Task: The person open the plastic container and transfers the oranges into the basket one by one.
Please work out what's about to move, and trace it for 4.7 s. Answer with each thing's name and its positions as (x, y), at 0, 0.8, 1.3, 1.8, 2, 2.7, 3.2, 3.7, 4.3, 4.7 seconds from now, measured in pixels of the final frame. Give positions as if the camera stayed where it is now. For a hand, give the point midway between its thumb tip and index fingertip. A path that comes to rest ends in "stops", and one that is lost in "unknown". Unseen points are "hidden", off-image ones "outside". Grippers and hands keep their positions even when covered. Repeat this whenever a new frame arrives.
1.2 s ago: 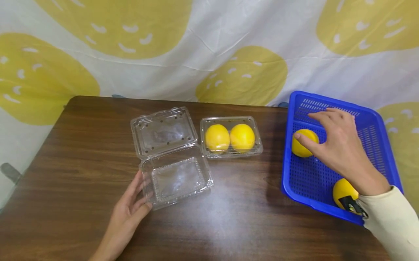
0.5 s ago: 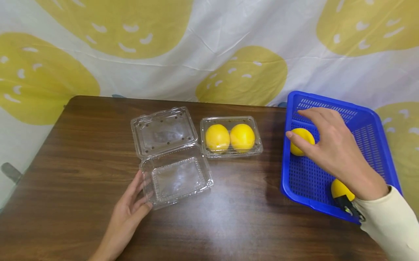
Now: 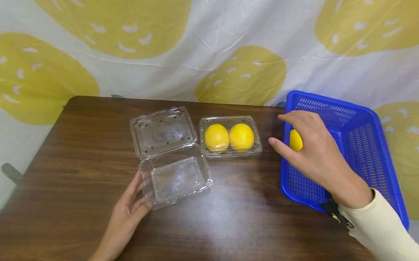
empty clear plastic clamshell container: (171, 157) (171, 157) (171, 158) (158, 155) (150, 152) (127, 140) (122, 134) (121, 129) stops
left hand: (152, 183) (152, 183) (152, 183) (138, 181) (132, 179) (106, 165) (94, 165) (121, 168) (150, 166) (168, 162)
right hand: (273, 131) (233, 152) (210, 168) (196, 167) (189, 164) (164, 155) (160, 158) (175, 164) (202, 162) (226, 160)

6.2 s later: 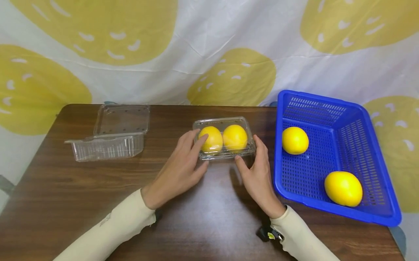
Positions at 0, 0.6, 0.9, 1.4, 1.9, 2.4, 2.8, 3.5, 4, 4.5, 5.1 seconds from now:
clear plastic clamshell fruit container: (224, 138) (223, 138) (223, 138) (222, 140) (221, 148) (220, 159) (220, 166) (219, 167) (219, 166) (218, 166) (219, 160)
orange: (211, 140) (211, 140) (212, 140) (211, 141) (209, 148) (208, 159) (207, 166) stops
orange: (235, 138) (235, 138) (235, 138) (234, 140) (232, 148) (232, 158) (231, 165) stops
left hand: (209, 148) (221, 144) (224, 142) unknown
right hand: (246, 145) (245, 143) (246, 143) (244, 145) (242, 153) (241, 163) (241, 170) stops

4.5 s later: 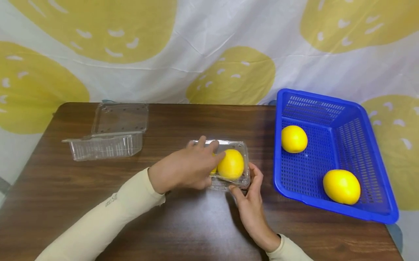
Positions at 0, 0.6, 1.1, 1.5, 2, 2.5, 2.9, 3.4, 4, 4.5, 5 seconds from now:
clear plastic clamshell fruit container: (218, 165) (219, 159) (217, 153) stops
left hand: (218, 165) (214, 126) (207, 121) (201, 135) (199, 150) (193, 158) (190, 163) (193, 168) stops
right hand: (240, 171) (241, 170) (243, 170) (248, 166) (245, 165) (235, 168) (228, 168) (219, 167) (205, 164) stops

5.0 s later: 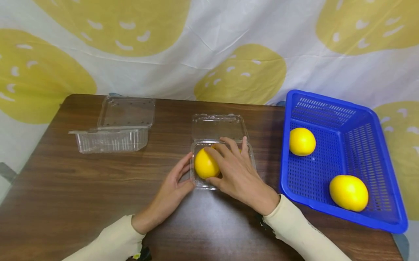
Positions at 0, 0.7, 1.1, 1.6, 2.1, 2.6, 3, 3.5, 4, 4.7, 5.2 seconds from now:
orange: (208, 163) (209, 159) (214, 157) (217, 156) (224, 154) (229, 150) (232, 148) (236, 144) (241, 140) (249, 133) (259, 126)
right hand: (209, 163) (210, 159) (215, 157) (218, 157) (224, 155) (229, 152) (233, 149) (236, 146) (241, 143) (249, 135) (258, 130)

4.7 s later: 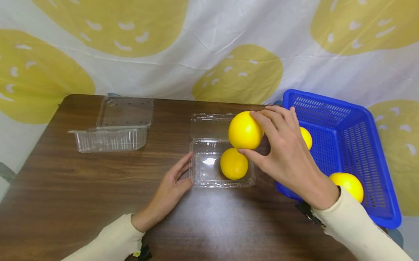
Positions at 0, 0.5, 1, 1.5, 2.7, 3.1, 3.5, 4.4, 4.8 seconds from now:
orange: (246, 131) (256, 124) (268, 120) (281, 117) (315, 118) (322, 121) (329, 126) (331, 157) (331, 157)
right hand: (246, 134) (255, 128) (266, 123) (279, 120) (312, 119) (319, 120) (324, 125) (315, 124) (314, 123)

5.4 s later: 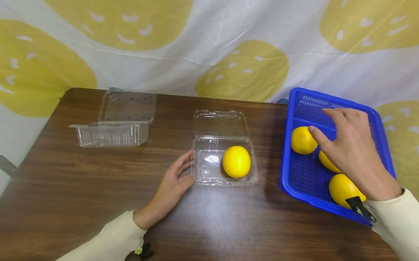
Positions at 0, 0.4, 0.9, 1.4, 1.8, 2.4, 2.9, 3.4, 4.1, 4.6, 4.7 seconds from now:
right hand: (315, 121) (305, 125) (288, 130) (275, 135) (263, 140) (247, 148) (238, 154) (234, 160) stops

